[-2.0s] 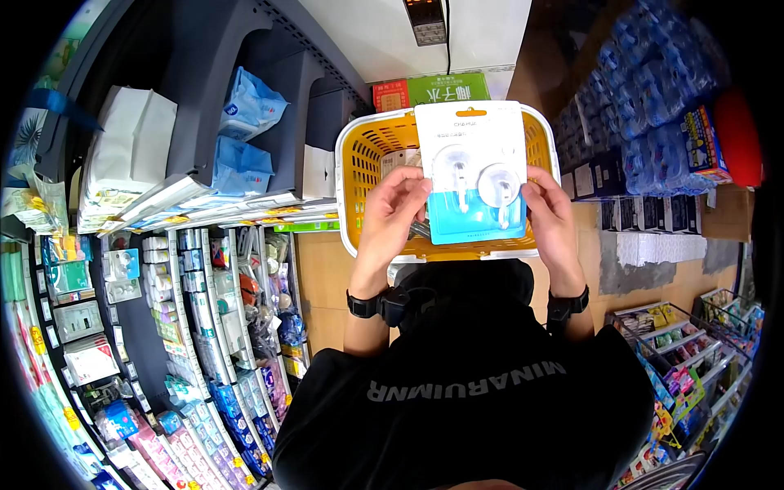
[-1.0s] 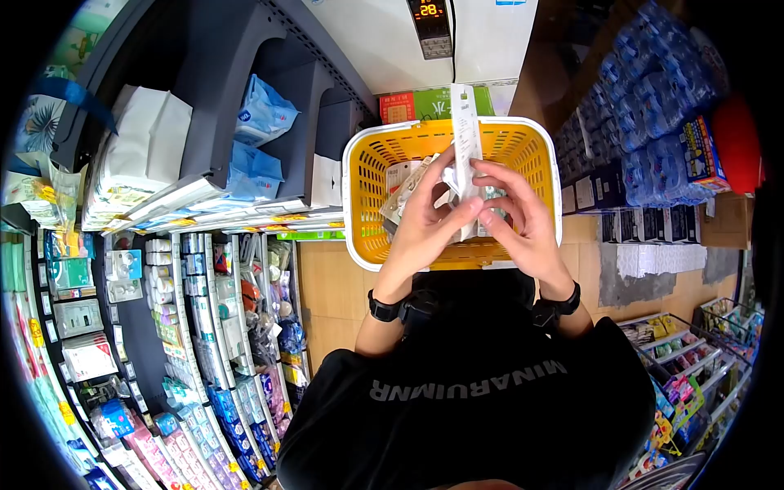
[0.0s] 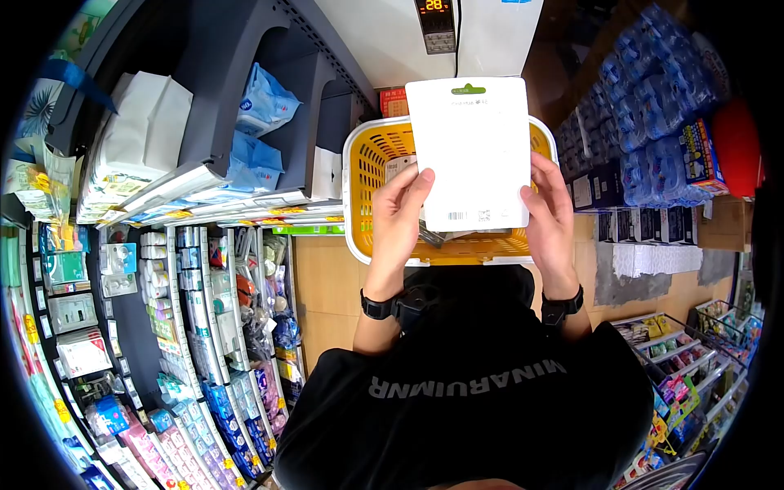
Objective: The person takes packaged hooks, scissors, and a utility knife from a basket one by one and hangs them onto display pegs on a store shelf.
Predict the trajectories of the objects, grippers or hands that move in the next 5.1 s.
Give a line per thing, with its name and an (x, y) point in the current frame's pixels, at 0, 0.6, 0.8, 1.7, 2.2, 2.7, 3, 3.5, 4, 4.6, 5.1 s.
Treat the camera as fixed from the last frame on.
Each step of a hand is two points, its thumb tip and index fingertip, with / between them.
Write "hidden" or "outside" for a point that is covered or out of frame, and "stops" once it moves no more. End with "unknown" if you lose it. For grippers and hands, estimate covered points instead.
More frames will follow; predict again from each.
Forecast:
white and blue pack of round suction hooks: (470, 156) (477, 161) (479, 164) (486, 179) (472, 186) (459, 182) (449, 183) (372, 225) (270, 297) (207, 364) (185, 355)
left hand: (430, 174)/(435, 160) (436, 181)/(442, 165) (437, 182)/(443, 167) (462, 192)/(443, 152) (475, 207)/(470, 175) (430, 194)/(438, 178) (419, 205)/(422, 183) (330, 244)/(334, 232) (244, 318)/(244, 309) (197, 383)/(193, 375) (180, 370)/(179, 364)
right hand: (524, 189)/(525, 154) (532, 195)/(531, 158) (538, 191)/(527, 163) (517, 199)/(508, 174) (488, 209)/(490, 175) (521, 184)/(529, 153) (503, 194)/(498, 182) (429, 220)/(422, 209) (305, 279)/(299, 270) (218, 344)/(214, 336) (193, 344)/(186, 329)

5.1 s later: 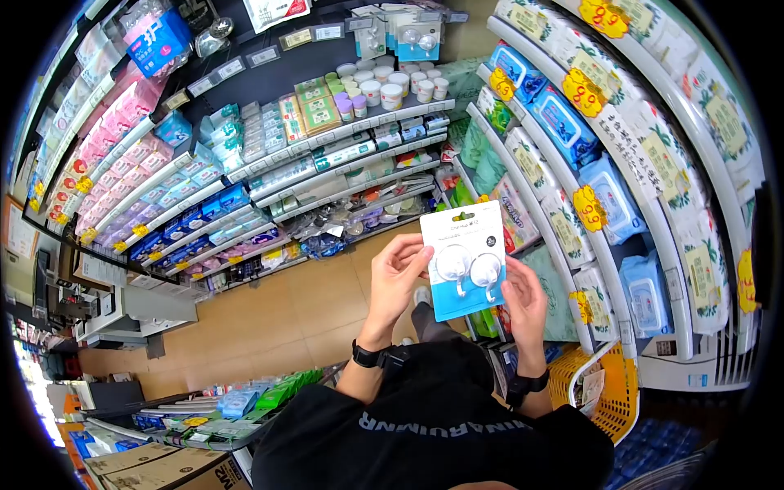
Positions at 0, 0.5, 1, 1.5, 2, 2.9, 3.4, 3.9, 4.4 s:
white and blue pack of round suction hooks: (466, 261) (449, 168) (444, 120) (430, 85) (431, 63) (432, 46) (427, 47) (420, 57) (421, 45)
left hand: (429, 251)/(429, 239) (422, 144)/(419, 139) (420, 101)/(419, 97) (406, 65)/(407, 64) (415, 44)/(399, 26) (428, 40)/(425, 19) (426, 43)/(424, 25) (410, 43)/(408, 35) (389, 54)/(394, 52)
right hand: (502, 284)/(508, 260) (484, 176)/(484, 162) (459, 124)/(469, 103) (442, 84)/(445, 72) (439, 65)/(442, 55) (435, 49)/(440, 41) (432, 49)/(435, 41) (430, 48)/(433, 40) (431, 65)/(429, 60)

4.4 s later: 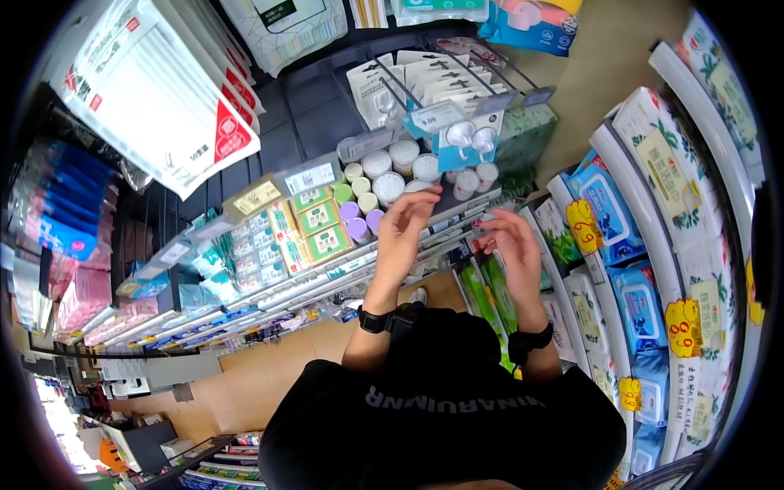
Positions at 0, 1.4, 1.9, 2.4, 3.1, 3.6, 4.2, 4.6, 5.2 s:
white adhesive hook pack with green dot: hidden hidden (596, 467) (596, 467) (597, 467) (594, 463) (593, 463) (603, 475) (618, 489)
left hand: (430, 208)/(437, 198) (451, 472)/(458, 464) outside outside (611, 475)/(608, 469) (605, 475)/(599, 467) (592, 479)/(602, 467) outside/(610, 482) outside
right hand: (501, 233)/(495, 212) (514, 483)/(511, 469) outside outside outside outside/(599, 487) outside outside outside

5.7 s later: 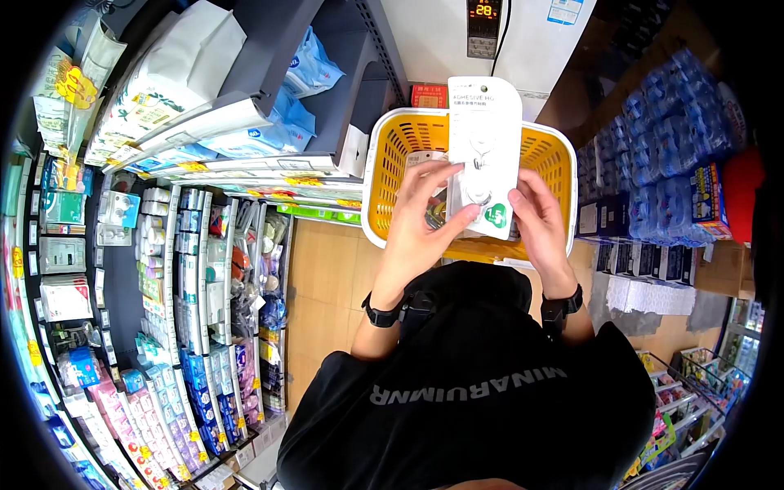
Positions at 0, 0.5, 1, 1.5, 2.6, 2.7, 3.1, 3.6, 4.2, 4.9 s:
white adhesive hook pack with green dot: (483, 158) (465, 145) (458, 139) (461, 141) (465, 144) (466, 144) (489, 159) (498, 179) (458, 176) (374, 206)
left hand: (473, 215)/(456, 167) (460, 187)/(464, 164) (445, 178)/(458, 173) (416, 166)/(426, 152) (424, 164)/(429, 154) (427, 165)/(433, 154) (444, 174)/(449, 164) (470, 200)/(473, 178) (444, 187)/(447, 166) (314, 228)/(311, 214)
right hand: (511, 193)/(507, 171) (499, 197)/(495, 166) (509, 188)/(504, 170) (502, 190)/(501, 175) (506, 193)/(504, 177) (511, 190)/(505, 177) (499, 196)/(492, 169) (496, 200)/(497, 166) (489, 202)/(493, 171) (403, 219)/(398, 209)

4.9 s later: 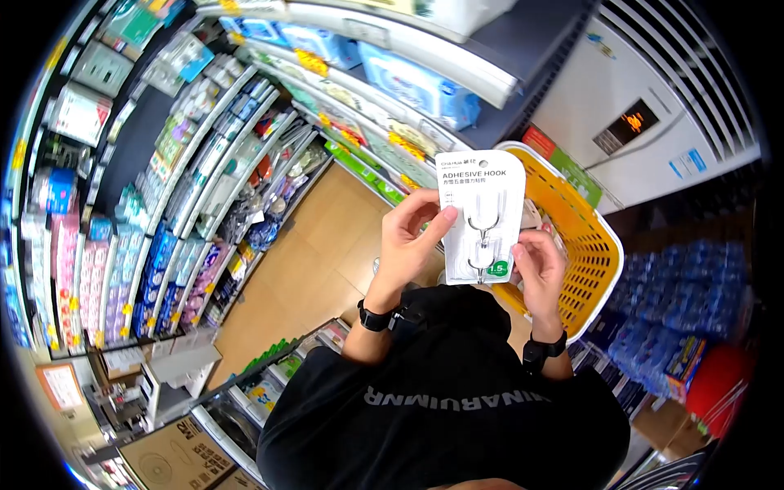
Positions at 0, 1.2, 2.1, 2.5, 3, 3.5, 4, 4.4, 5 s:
white adhesive hook pack with green dot: (479, 217) (248, 201) (215, 139) (210, 114) (198, 92) (195, 85) (200, 80) (195, 84) (183, 84)
left hand: (453, 213)/(455, 198) (167, 207)/(171, 203) (159, 141)/(162, 139) (164, 118)/(164, 117) (160, 99)/(156, 96) (158, 92)/(154, 89) (163, 89)/(160, 85) (160, 90)/(158, 87) (156, 89)/(157, 90)
right hand: (515, 250)/(515, 239) (237, 202)/(235, 196) (203, 126)/(204, 124) (200, 100)/(201, 99) (189, 82)/(190, 81) (185, 75)/(186, 75) (188, 70)/(189, 70) (183, 74)/(185, 73) (184, 75)/(184, 75)

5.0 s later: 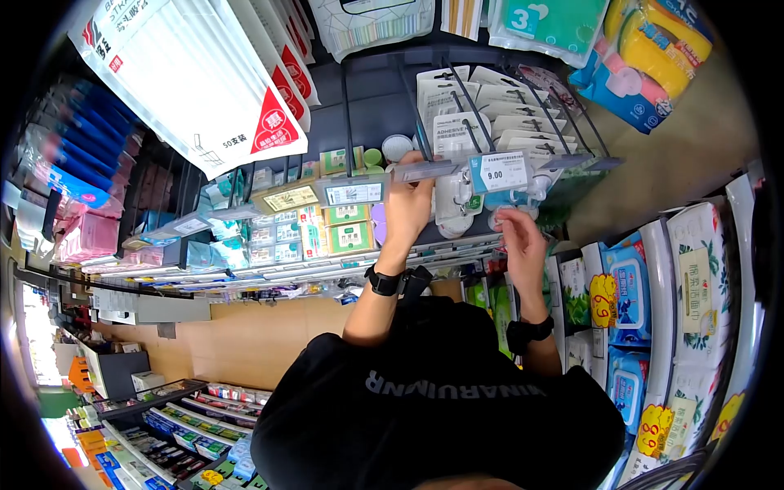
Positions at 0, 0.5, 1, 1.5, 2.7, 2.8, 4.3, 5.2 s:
white adhesive hook pack with green dot: (459, 165) (452, 131) (446, 122) stops
left hand: (437, 167)/(433, 160) (433, 133)/(426, 134) (426, 161)/(419, 155) (433, 242)/(445, 234) (401, 437)/(420, 426) (388, 455)/(405, 446) outside outside
right hand: (506, 223)/(502, 214) (507, 224)/(501, 221) (525, 232)/(517, 227) (529, 291)/(525, 278) (495, 466)/(498, 453) (485, 480)/(489, 469) outside outside

